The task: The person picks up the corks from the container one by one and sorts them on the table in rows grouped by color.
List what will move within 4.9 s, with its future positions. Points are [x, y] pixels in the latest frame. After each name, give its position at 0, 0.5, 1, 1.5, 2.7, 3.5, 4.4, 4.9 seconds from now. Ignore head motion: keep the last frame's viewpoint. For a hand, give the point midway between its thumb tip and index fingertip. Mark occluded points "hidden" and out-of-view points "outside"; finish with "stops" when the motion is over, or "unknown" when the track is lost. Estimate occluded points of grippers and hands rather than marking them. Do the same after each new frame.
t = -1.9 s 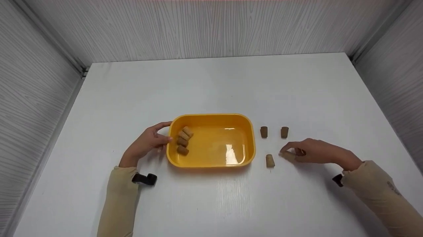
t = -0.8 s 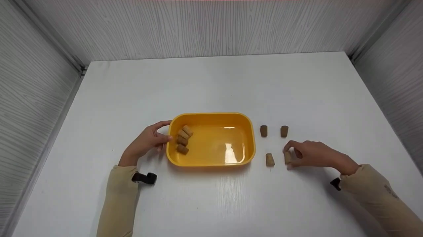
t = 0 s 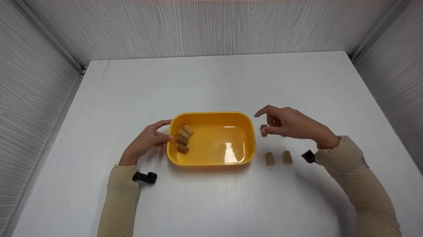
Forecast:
dark brown cork: [182, 149] [182, 149] [182, 149] [182, 149] [184, 154] [186, 157] [186, 158] [185, 153]
right hand: [256, 123] [209, 117] [185, 120] [176, 139] [180, 150] [184, 153] [182, 154] [182, 149]

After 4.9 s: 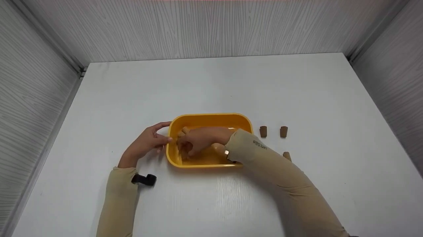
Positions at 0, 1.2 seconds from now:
dark brown cork: [185, 155] [250, 117]
right hand: [182, 150] [248, 115]

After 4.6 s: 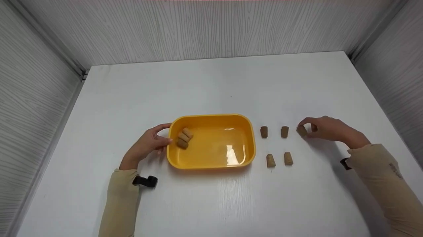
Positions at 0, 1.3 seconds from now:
right hand: [301, 129] [286, 117]

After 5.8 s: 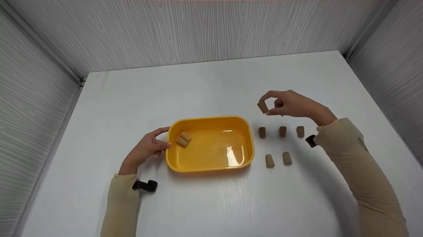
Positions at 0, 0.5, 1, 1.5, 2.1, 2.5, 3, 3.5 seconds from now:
dark brown cork: [262, 107] [296, 125] [315, 127] [317, 130] [317, 130] [316, 130] [316, 130] hidden
right hand: [260, 106] [292, 124] [312, 126] [315, 129] [315, 128] [315, 123] [295, 109] [249, 109]

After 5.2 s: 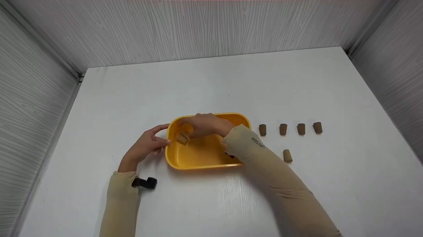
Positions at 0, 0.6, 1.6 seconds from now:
light tan cork: [182, 139] [183, 138] [207, 118]
right hand: [180, 128] [183, 130] [205, 116]

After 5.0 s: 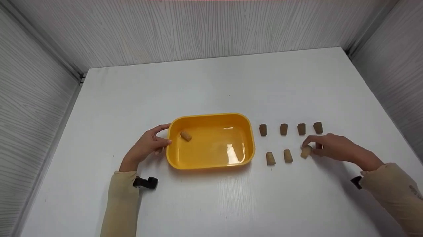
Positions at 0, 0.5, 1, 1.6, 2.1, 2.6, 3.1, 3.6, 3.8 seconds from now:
right hand: [306, 148] [310, 152] [308, 150] [307, 151] [306, 153] [306, 146] [289, 128] [251, 118] [234, 115]

